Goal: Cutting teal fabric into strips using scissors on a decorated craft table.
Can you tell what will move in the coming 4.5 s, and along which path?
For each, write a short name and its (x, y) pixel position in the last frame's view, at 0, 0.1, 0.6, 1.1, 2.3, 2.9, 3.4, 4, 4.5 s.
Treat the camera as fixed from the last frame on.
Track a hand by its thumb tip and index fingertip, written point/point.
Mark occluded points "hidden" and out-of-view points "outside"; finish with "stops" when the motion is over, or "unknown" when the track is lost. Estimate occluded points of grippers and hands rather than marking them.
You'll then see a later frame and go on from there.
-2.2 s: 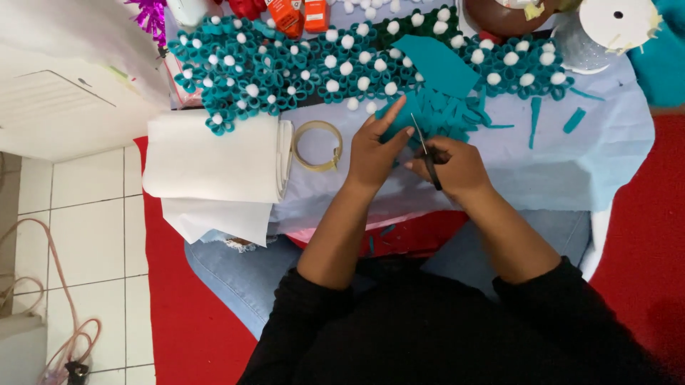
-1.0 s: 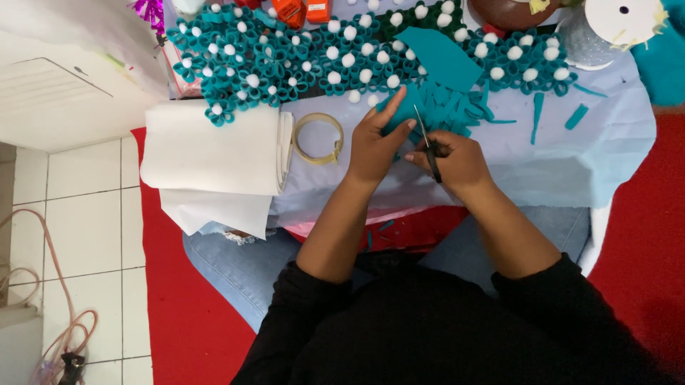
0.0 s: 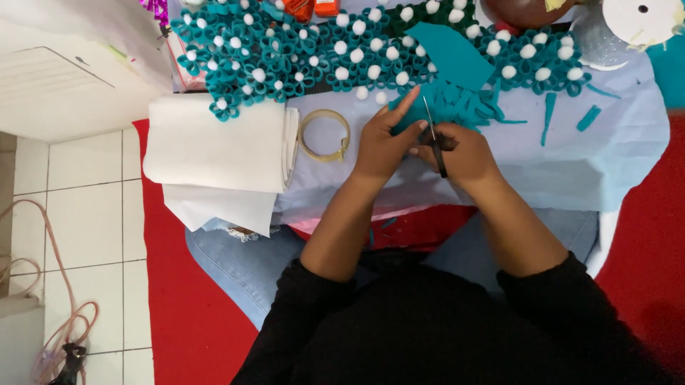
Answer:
black-handled scissors: (435, 139) (434, 139) (436, 136) (434, 132) (462, 132) (436, 153) (437, 146) (436, 144) (435, 136)
right hand: (410, 151)/(422, 144) (412, 152)/(423, 145) (415, 154)/(430, 145) (417, 145)/(428, 141) (441, 139)/(447, 136) (413, 164)/(428, 157) (412, 154)/(429, 155) (413, 156)/(428, 153) (417, 149)/(427, 144)

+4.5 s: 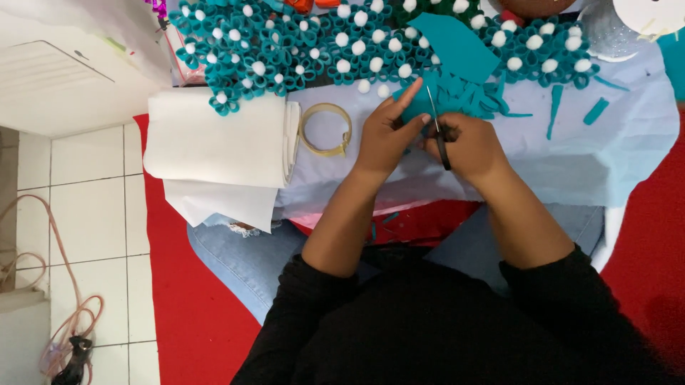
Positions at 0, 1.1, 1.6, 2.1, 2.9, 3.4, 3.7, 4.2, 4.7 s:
black-handled scissors: (438, 129) (439, 128) (441, 123) (446, 123) (453, 132) (453, 135) (458, 139) (468, 141) (472, 117)
small teal fabric piece: (415, 101) (417, 100) (419, 101) (428, 98) (426, 101) (430, 104) (435, 107) (417, 98) (411, 94)
left hand: (422, 116)/(413, 78) (424, 118)/(415, 77) (425, 117)/(416, 79) (433, 118)/(427, 80) (420, 113)/(423, 78) (426, 115)/(434, 87) (435, 115)/(442, 94) (417, 109)/(420, 77) (410, 107)/(406, 84)
right hand: (420, 143)/(430, 137) (422, 140)/(431, 136) (425, 138)/(438, 132) (431, 138)/(441, 127) (422, 147)/(443, 103) (427, 149)/(445, 93) (427, 160)/(450, 87) (441, 166)/(455, 130) (451, 133)/(472, 99)

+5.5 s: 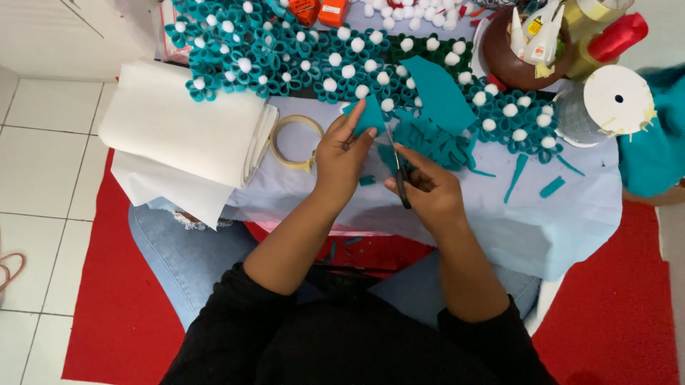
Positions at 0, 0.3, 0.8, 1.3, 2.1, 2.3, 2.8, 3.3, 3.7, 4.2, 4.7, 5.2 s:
small teal fabric piece: (367, 118) (370, 118) (376, 125) (376, 127) (374, 127) (374, 127) (375, 126) (378, 128) (380, 132) (379, 132) (380, 134) (384, 136)
left hand: (367, 133)/(357, 103) (371, 135)/(360, 106) (377, 141)/(370, 111) (377, 145)/(371, 116) (379, 145)/(369, 113) (378, 145)/(369, 114) (378, 146)/(368, 114) (379, 148)/(370, 115) (383, 150)/(374, 117) (381, 148)/(372, 114) (383, 149)/(377, 115) (381, 149)/(382, 119)
right hand: (386, 183)/(396, 150) (385, 184)/(393, 152) (386, 183)/(395, 151) (384, 184)/(394, 154) (383, 183)/(393, 154) (384, 183)/(393, 155) (384, 184)/(392, 155) (384, 178)/(393, 152) (383, 176)/(397, 147) (382, 172)/(395, 146) (384, 164)/(396, 139) (389, 166)/(399, 143)

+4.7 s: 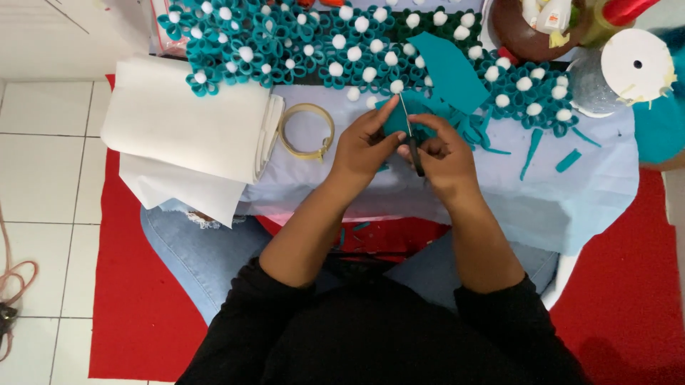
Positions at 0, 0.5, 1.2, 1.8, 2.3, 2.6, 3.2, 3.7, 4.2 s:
black-handled scissors: (411, 138) (417, 141) (406, 156) (409, 155) (409, 156) (410, 149) (409, 144) (413, 143) (419, 139)
small teal fabric piece: (394, 117) (398, 118) (383, 104) (388, 107) (389, 107) (395, 111) (396, 113) stops
left hand: (397, 133)/(390, 97) (395, 132)/(395, 101) (383, 120)/(369, 94) (390, 126)/(377, 98) (391, 127)/(378, 100) (395, 129)/(384, 100) (396, 130)/(386, 99) (401, 131)/(392, 98) (399, 131)/(394, 102)
right hand: (400, 148)/(411, 121) (405, 150)/(414, 125) (399, 171)/(407, 140) (399, 169)/(408, 139) (398, 168)/(406, 142) (400, 163)/(410, 134) (397, 155)/(408, 126) (401, 154)/(410, 124) (408, 145)/(417, 120)

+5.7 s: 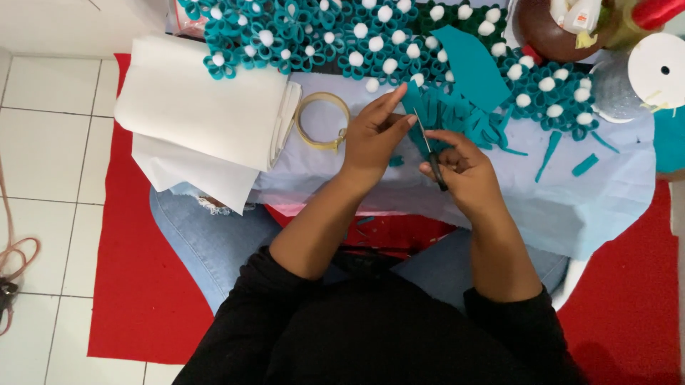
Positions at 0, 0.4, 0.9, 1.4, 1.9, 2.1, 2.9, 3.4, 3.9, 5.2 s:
black-handled scissors: (430, 152) (431, 146) (431, 147) (433, 143) (433, 151) (433, 151) (433, 150) (435, 149) (433, 148) (489, 137)
small teal fabric piece: (411, 101) (416, 106) (415, 107) (416, 104) (415, 111) (414, 111) (416, 111) (416, 114) (413, 114) (432, 110)
left hand: (411, 119)/(399, 86) (417, 122)/(406, 89) (416, 122)/(406, 89) (412, 118)/(405, 86) (413, 119)/(410, 94) (414, 119)/(411, 94) (415, 119)/(414, 93) (417, 127)/(408, 82) (416, 125)/(406, 81) (427, 116)/(434, 97)
right hand: (418, 166)/(426, 134) (418, 162)/(428, 129) (419, 161)/(428, 129) (422, 157)/(430, 127) (420, 165)/(427, 135) (420, 166)/(427, 135) (422, 165)/(428, 134) (425, 159)/(428, 132) (424, 159)/(427, 130) (488, 146)/(484, 116)

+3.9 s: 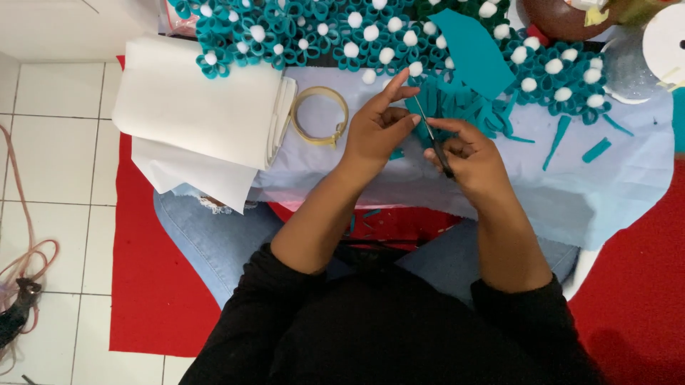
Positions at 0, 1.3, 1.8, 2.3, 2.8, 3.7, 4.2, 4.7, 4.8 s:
black-handled scissors: (433, 140) (492, 127) (485, 132) (554, 111) (548, 111) (497, 125) (484, 131) (476, 134) (475, 135)
small teal fabric piece: (412, 106) (431, 101) hidden hidden hidden hidden hidden hidden hidden
large angular teal fabric piece: (473, 52) (473, 52) (473, 52) (473, 52) (482, 50) (412, 131) (406, 132) (412, 122) (409, 122)
left hand: (415, 117)/(404, 72) (427, 108)/(433, 87) (437, 90)/(455, 75) (443, 74)/(477, 66) (461, 65)/(472, 81) (389, 112)/(398, 106) (404, 123)/(405, 84) (394, 125)/(419, 103) (393, 121)/(405, 76)
right hand: (425, 152)/(427, 122) (491, 136)/(487, 105) (488, 136)/(477, 111) (575, 111)/(540, 94) (566, 116)/(531, 97) (501, 135)/(493, 108) (483, 141)/(479, 113) (472, 144)/(471, 117) (469, 146)/(468, 117)

